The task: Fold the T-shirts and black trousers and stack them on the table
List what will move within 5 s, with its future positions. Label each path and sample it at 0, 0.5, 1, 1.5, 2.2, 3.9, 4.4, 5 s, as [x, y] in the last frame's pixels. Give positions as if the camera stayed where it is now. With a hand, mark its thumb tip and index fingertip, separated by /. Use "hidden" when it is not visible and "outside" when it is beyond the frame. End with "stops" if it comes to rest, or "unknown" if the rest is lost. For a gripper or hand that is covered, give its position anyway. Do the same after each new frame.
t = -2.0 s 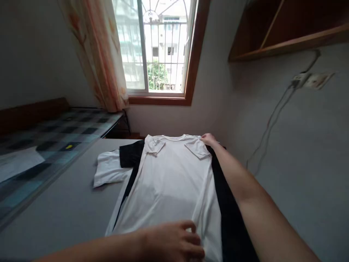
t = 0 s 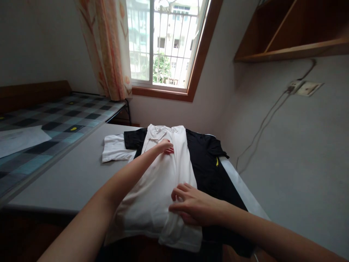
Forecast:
cream white T-shirt: [162, 175] [166, 175] [165, 175] [165, 177] [163, 172] [165, 171] [172, 175] [173, 177]
left hand: [175, 148]/[174, 145] [175, 146]/[172, 141] [176, 150]/[176, 147] [177, 151]/[177, 148] [143, 140]/[142, 139] unknown
right hand: [182, 215]/[171, 213] [165, 235]/[167, 229] [159, 249]/[156, 243] [163, 251]/[163, 245] [130, 222]/[125, 218] [133, 242]/[135, 238] [143, 253]/[151, 245] [153, 256]/[160, 250]

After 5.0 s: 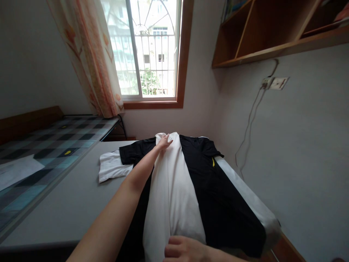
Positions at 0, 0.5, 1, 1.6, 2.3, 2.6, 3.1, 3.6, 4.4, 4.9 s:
cream white T-shirt: [172, 186] [172, 186] [170, 188] [169, 194] [166, 194] [164, 193] [170, 186] [172, 185] [172, 183] [172, 181]
left hand: [173, 139]/[171, 136] [160, 155]/[156, 147] [153, 167]/[149, 158] [154, 208]/[155, 204] outside outside [170, 193]/[170, 175] [163, 168]/[164, 160] [166, 142]/[164, 143] [168, 139]/[167, 140]
right hand: outside outside outside outside outside [174, 235]/[177, 229] [175, 190]/[174, 177] [170, 160]/[170, 155] [166, 143]/[170, 145] [169, 142]/[170, 145]

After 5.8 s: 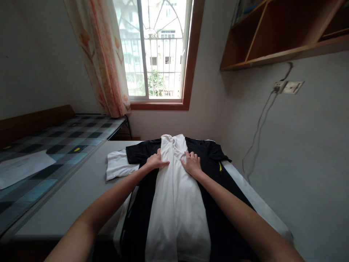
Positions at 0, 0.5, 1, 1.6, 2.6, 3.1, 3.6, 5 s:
cream white T-shirt: [177, 186] [177, 185] [177, 184] [176, 189] [177, 197] [179, 195] [178, 203] [177, 170]
left hand: [169, 163]/[160, 150] [169, 170]/[164, 156] [171, 177]/[169, 164] [168, 218]/[166, 185] [165, 259]/[165, 229] [152, 246]/[163, 240] [150, 250]/[161, 246] [161, 171]/[160, 173]
right hand: [182, 159]/[185, 153] [185, 170]/[191, 158] [188, 184]/[189, 164] [188, 220]/[193, 183] outside/[201, 256] [215, 259]/[205, 258] outside/[205, 259] [193, 171]/[193, 173]

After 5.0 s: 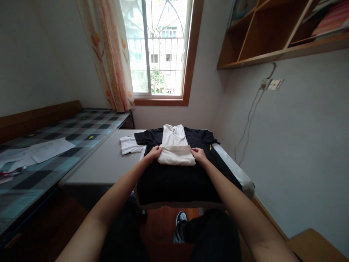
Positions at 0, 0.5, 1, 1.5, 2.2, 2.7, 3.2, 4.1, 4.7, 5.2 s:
cream white T-shirt: [176, 148] [175, 148] [175, 149] [175, 152] [174, 151] [173, 151] [174, 152] [175, 162] [174, 155] [175, 154]
left hand: [164, 148]/[163, 150] [163, 159]/[161, 150] [160, 162]/[164, 157] [162, 157]/[161, 153] [164, 152]/[164, 149] [164, 154]/[165, 152] [163, 154]/[163, 153] [166, 130]/[166, 125] [165, 124]/[168, 124] [163, 141]/[167, 140]
right hand: [189, 148]/[189, 150] [189, 156]/[187, 154] [190, 158]/[188, 158] [188, 157]/[188, 155] [185, 149]/[186, 151] [179, 152]/[184, 154] [182, 155]/[188, 153] [181, 129]/[184, 125] [183, 123]/[182, 122] [186, 142]/[186, 142]

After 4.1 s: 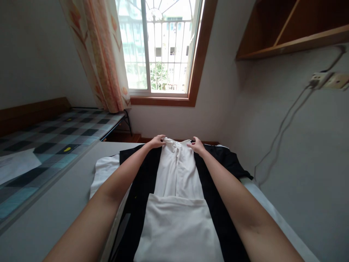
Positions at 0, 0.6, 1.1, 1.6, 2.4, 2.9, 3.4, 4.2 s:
cream white T-shirt: [178, 198] [177, 198] [180, 204] [180, 203] [179, 206] [179, 205] [179, 206] [179, 203]
left hand: [165, 145]/[167, 137] [165, 141]/[169, 141] [160, 176]/[166, 174] [155, 189]/[164, 191] [155, 183]/[161, 183] [160, 199]/[171, 166] [161, 200]/[163, 188] [166, 175]/[167, 160]
right hand: [187, 145]/[192, 137] [193, 143]/[191, 139] [200, 180]/[198, 179] [200, 193]/[197, 195] [202, 185]/[196, 187] [200, 202]/[190, 165] [197, 195]/[198, 191] [189, 171]/[190, 163]

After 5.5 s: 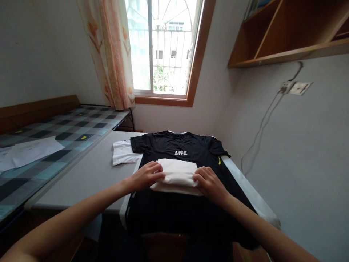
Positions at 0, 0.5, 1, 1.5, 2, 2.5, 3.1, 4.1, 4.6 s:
left hand: [160, 177]/[164, 179] [170, 170]/[171, 172] [173, 184]/[170, 164] [158, 168]/[154, 172] [161, 161]/[155, 169] [160, 161]/[152, 169] [162, 174]/[154, 180] [173, 179]/[173, 164] [140, 158]/[139, 152]
right hand: [197, 181]/[193, 182] [186, 169]/[184, 173] [179, 183]/[183, 169] [194, 171]/[198, 176] [194, 168]/[197, 175] [194, 169]/[197, 176] [194, 179]/[198, 187] [177, 175]/[180, 164] [204, 174]/[203, 167]

